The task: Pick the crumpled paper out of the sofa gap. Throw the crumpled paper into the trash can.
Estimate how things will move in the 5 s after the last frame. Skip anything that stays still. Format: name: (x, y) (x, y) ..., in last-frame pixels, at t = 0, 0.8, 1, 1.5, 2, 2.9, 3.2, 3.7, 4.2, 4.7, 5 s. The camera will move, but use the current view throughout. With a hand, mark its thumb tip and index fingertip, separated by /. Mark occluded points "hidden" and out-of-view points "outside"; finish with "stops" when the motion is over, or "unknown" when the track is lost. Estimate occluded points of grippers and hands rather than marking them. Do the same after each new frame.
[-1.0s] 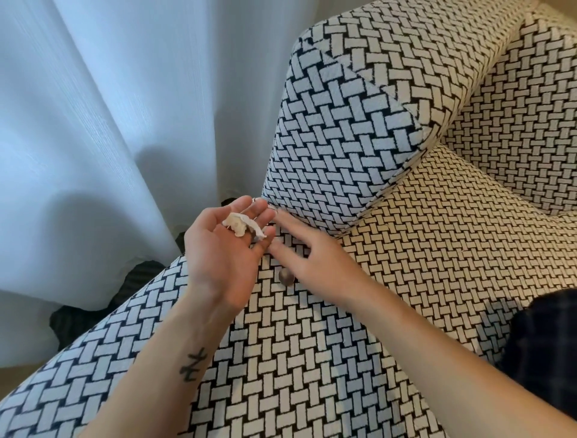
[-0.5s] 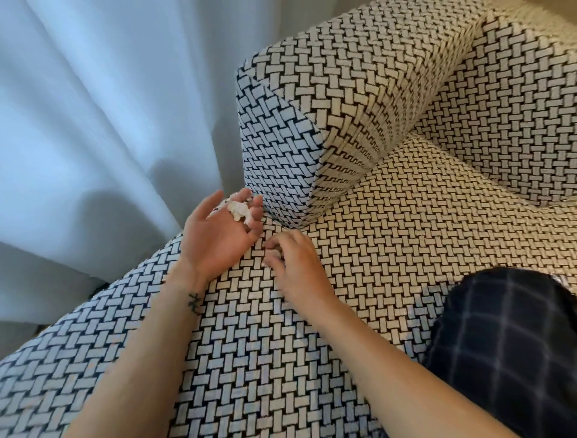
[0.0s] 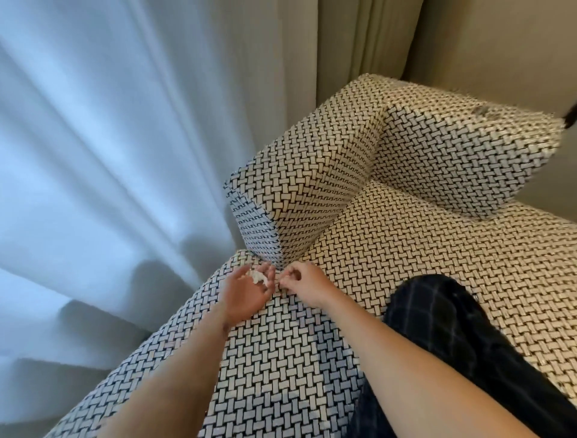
crumpled white paper: (259, 277) (436, 191) (470, 164) (482, 138) (484, 140) (512, 143) (561, 175) outside outside outside hidden
silver coin: hidden (470, 169) (508, 127) hidden hidden (495, 115) stops
left hand: (259, 267)/(271, 269) (434, 175)/(451, 179) (466, 149)/(482, 151) (484, 125)/(492, 124) (485, 127)/(496, 124) (513, 129)/(538, 127) (566, 170)/outside outside outside outside outside
right hand: (281, 279)/(281, 278) (474, 165)/(457, 163) (515, 123)/(500, 119) (501, 109)/(500, 110) (494, 110)/(491, 116) (531, 120)/(520, 117) (575, 172)/(565, 164) outside outside outside outside

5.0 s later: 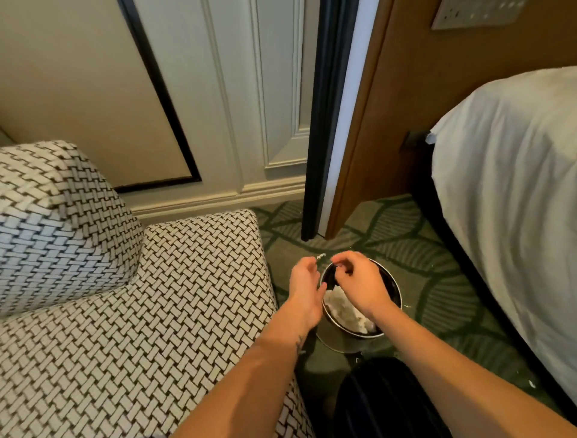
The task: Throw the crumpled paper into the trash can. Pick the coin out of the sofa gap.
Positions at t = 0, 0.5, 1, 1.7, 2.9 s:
left hand: (317, 262)/(324, 258) (30, 241)/(69, 229) outside outside outside
right hand: (339, 271)/(331, 264) (60, 248)/(25, 247) outside outside outside

